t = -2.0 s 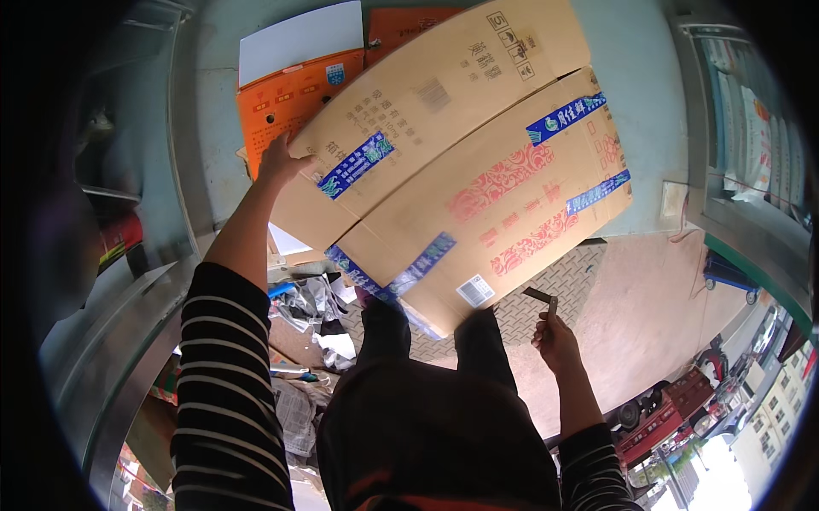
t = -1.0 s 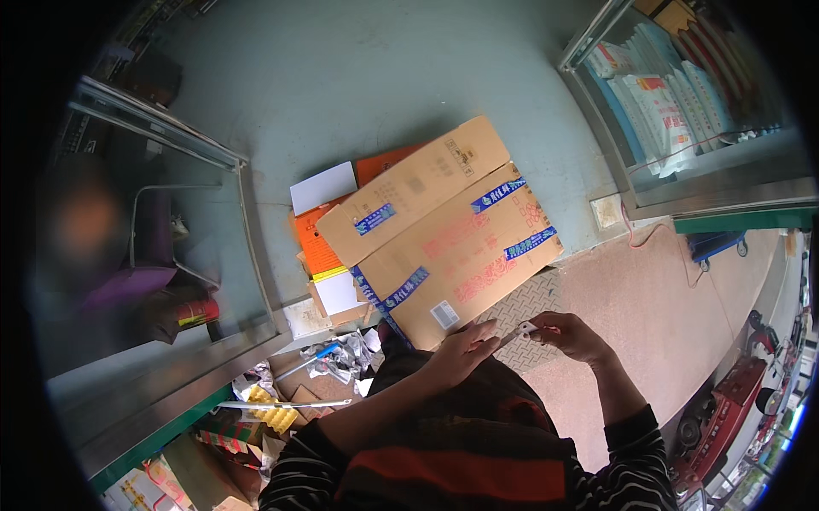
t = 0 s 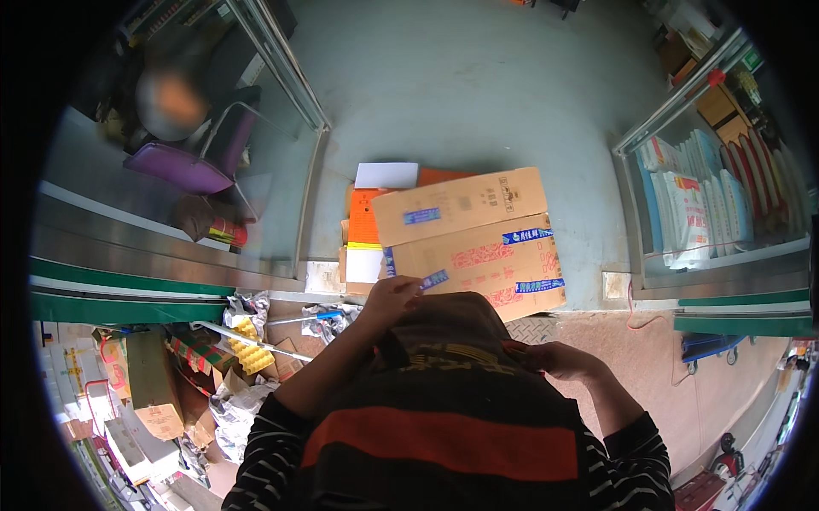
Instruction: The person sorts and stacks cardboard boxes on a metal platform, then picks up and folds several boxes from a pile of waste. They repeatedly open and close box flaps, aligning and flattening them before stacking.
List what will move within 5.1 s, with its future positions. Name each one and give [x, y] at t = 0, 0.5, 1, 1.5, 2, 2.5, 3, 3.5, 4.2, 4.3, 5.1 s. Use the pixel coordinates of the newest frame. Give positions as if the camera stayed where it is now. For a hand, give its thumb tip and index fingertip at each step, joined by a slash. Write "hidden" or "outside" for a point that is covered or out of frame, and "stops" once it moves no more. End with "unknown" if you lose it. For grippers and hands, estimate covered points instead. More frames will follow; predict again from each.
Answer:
large brown cardboard box with blue tape: [468, 243] [468, 243] [468, 243] [468, 243] [468, 243] [459, 247] [462, 254] [465, 269] [460, 255] stops
left hand: [415, 286]/[422, 285] [419, 342]/[425, 339] [402, 373]/[407, 369] [397, 364]/[402, 363] [392, 240]/[384, 227] [402, 217]/[400, 209] [413, 246]/[414, 235] [422, 288]/[421, 264] [424, 255]/[416, 235] [424, 261]/[417, 236] [426, 269]/[418, 235]
right hand: [522, 367]/[515, 362] [530, 382]/[527, 388] [509, 356]/[512, 360] [501, 248]/[506, 255] [482, 194]/[480, 176] [485, 195]/[480, 186] [494, 223]/[494, 216] [498, 261]/[495, 243] [497, 248]/[481, 222] [498, 252]/[483, 227] [488, 264]/[482, 238]

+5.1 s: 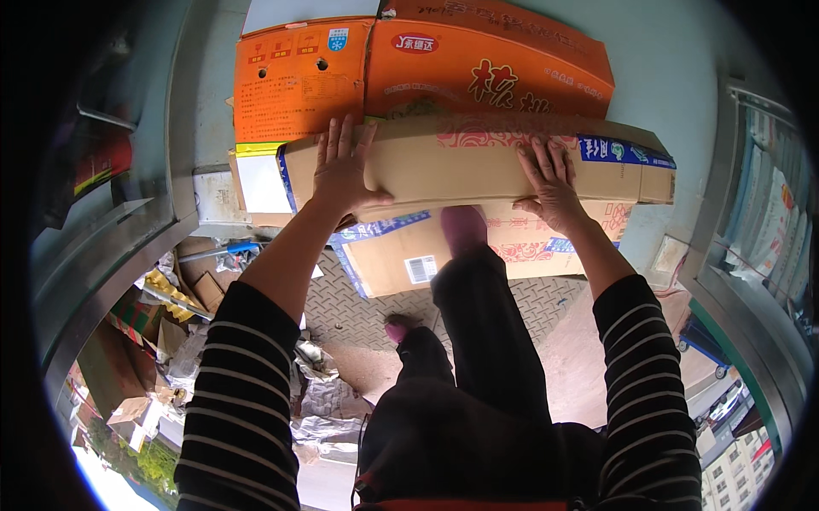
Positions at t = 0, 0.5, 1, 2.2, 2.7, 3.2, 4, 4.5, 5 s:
large brown cardboard box with blue tape: [471, 189] [478, 178] [460, 169] outside stops
left hand: [386, 198]/[371, 122] [382, 151]/[366, 126] [381, 119]/[365, 95] [195, 378]/[215, 341] [121, 323]/[149, 303] [159, 334]/[184, 312] [89, 288]/[114, 274] [158, 326]/[192, 308] [115, 210]/[153, 201]
right hand: [518, 203]/[520, 150] [535, 138]/[545, 122] [497, 151]/[503, 111] [560, 257]/[561, 250] [632, 348]/[621, 343] [727, 210]/[706, 207] [758, 264]/[736, 256] [771, 208]/[755, 200] [771, 240]/[755, 229]

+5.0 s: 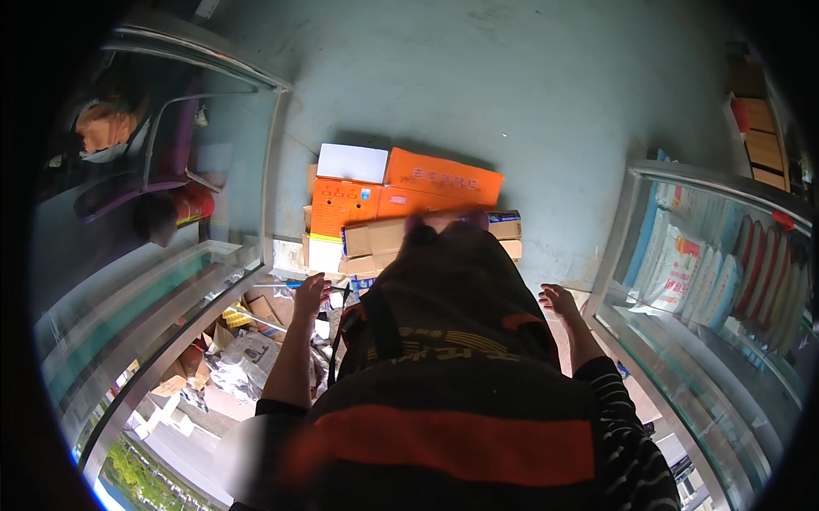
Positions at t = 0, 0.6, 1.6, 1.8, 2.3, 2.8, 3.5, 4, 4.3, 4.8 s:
left hand: [319, 278]/[322, 275] [365, 301]/[365, 297] [334, 317]/[335, 313] [319, 326]/[321, 322] [317, 322]/[320, 316] [264, 300]/[267, 296] [291, 316]/[295, 312] [264, 318]/[265, 315] [316, 342]/[316, 336] [341, 371]/[341, 365]
right hand: [545, 290]/[540, 286] [582, 244]/[577, 241] [558, 232]/[555, 230] [536, 247]/[533, 244] [521, 240]/[518, 237] [499, 276]/[497, 273] [505, 287]/[503, 282] [495, 341]/[493, 336] [506, 359]/[505, 354] [502, 381]/[501, 377]

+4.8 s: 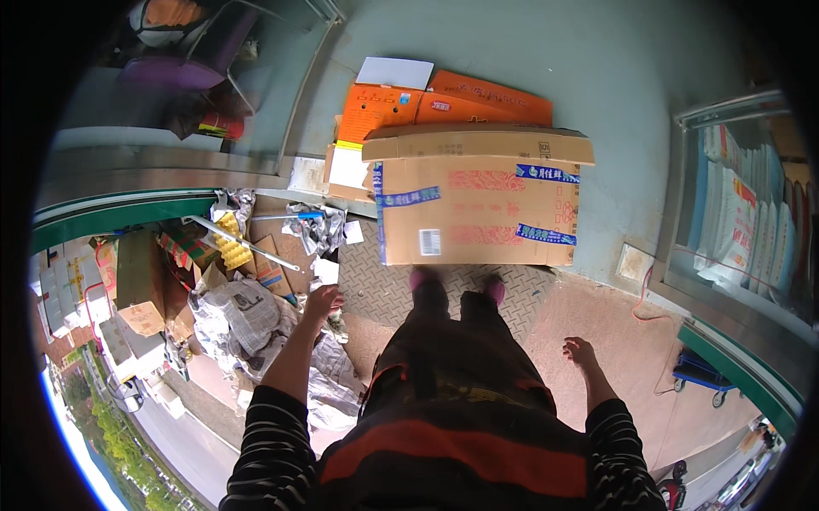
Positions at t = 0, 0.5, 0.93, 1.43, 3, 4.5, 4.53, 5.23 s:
large brown cardboard box with blue tape: [476, 199] [476, 199] [466, 188] [452, 192] [421, 155] [429, 150] stops
left hand: [336, 289]/[338, 287] [426, 295]/[431, 298] [465, 268]/[466, 268] [455, 259]/[455, 253] [396, 182]/[399, 181] [379, 310]/[400, 296] [376, 323]/[394, 309] [383, 439]/[385, 431]
right hand: [566, 344]/[563, 340] [528, 221]/[529, 203] [517, 155]/[504, 123] [516, 134]/[502, 125] [463, 85]/[455, 80] [385, 300]/[385, 291] [404, 288]/[406, 278] [489, 273]/[489, 272]

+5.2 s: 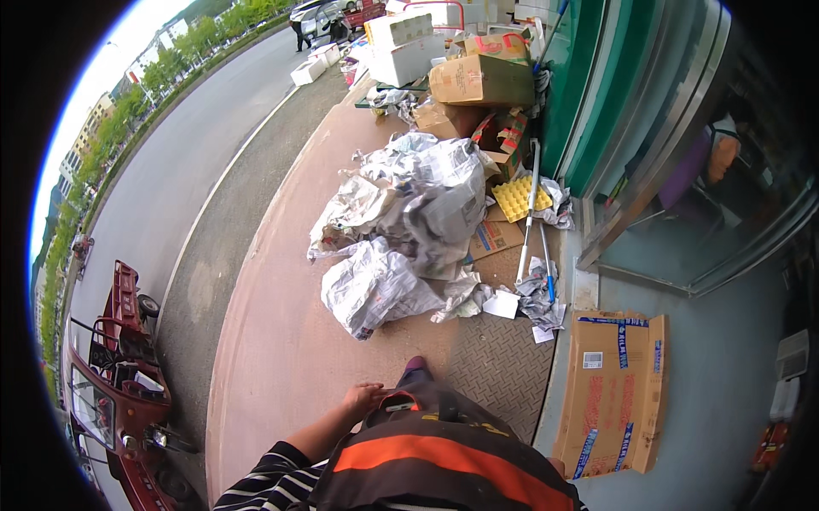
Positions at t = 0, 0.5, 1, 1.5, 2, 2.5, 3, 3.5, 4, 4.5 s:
flattened carton with green and blue print: [494, 236] [494, 236] [494, 236] [494, 236] [494, 236] [494, 236] [494, 236] [494, 236] [494, 236] [473, 233]
left hand: [374, 386]/[381, 386] [330, 338]/[335, 338] [362, 306]/[367, 305] [364, 278]/[368, 281] [344, 247]/[347, 249] [364, 260]/[366, 262] [360, 270]/[363, 272] [368, 241]/[371, 246] [433, 231]/[435, 236] [428, 232]/[430, 237]
right hand: [541, 459]/[540, 459] [490, 366]/[489, 364] [522, 340]/[520, 342] [521, 298]/[519, 297] [529, 244]/[528, 245] [569, 193]/[568, 196] [534, 190]/[533, 194] [495, 249]/[493, 252] [495, 251]/[501, 250] [489, 265]/[493, 268]

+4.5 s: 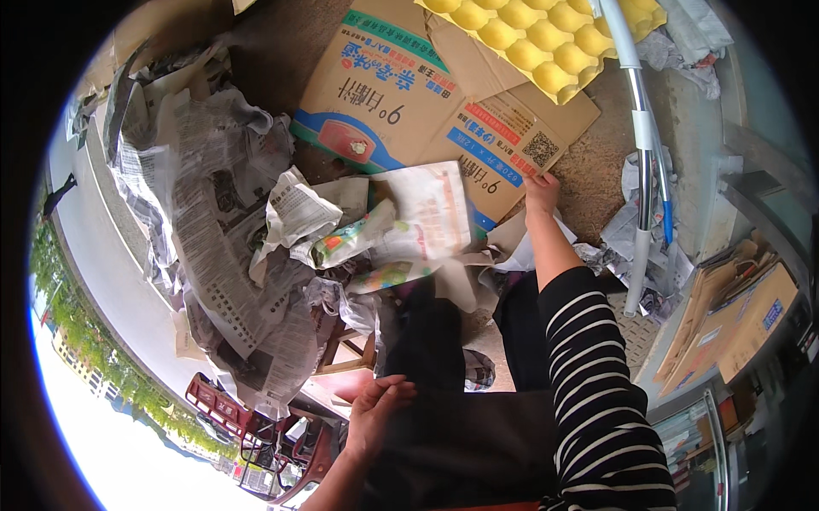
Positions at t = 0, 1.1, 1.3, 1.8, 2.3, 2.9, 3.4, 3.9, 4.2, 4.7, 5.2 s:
flattened carton with green and blue print: [435, 115] outside outside outside [706, 479] [693, 477] [713, 477] [716, 459] [713, 434] [711, 421] [739, 354]
left hand: [393, 387]/[402, 377] [375, 470]/[386, 456] [351, 503]/[399, 477] outside [655, 504]/[665, 481] [712, 453]/[710, 439] [763, 407]/[760, 389] [782, 353]/[781, 340] [780, 311]/[787, 295] [745, 308]/[754, 293] [739, 295]/[747, 284]
right hand: [517, 174]/[525, 173] outside/[624, 499] outside/[668, 505] outside [622, 508]/[629, 488] [642, 495]/[646, 485] [669, 494]/[673, 483] [673, 487]/[675, 477] [675, 476]/[675, 465] [678, 468]/[678, 458] [705, 397]/[702, 384]

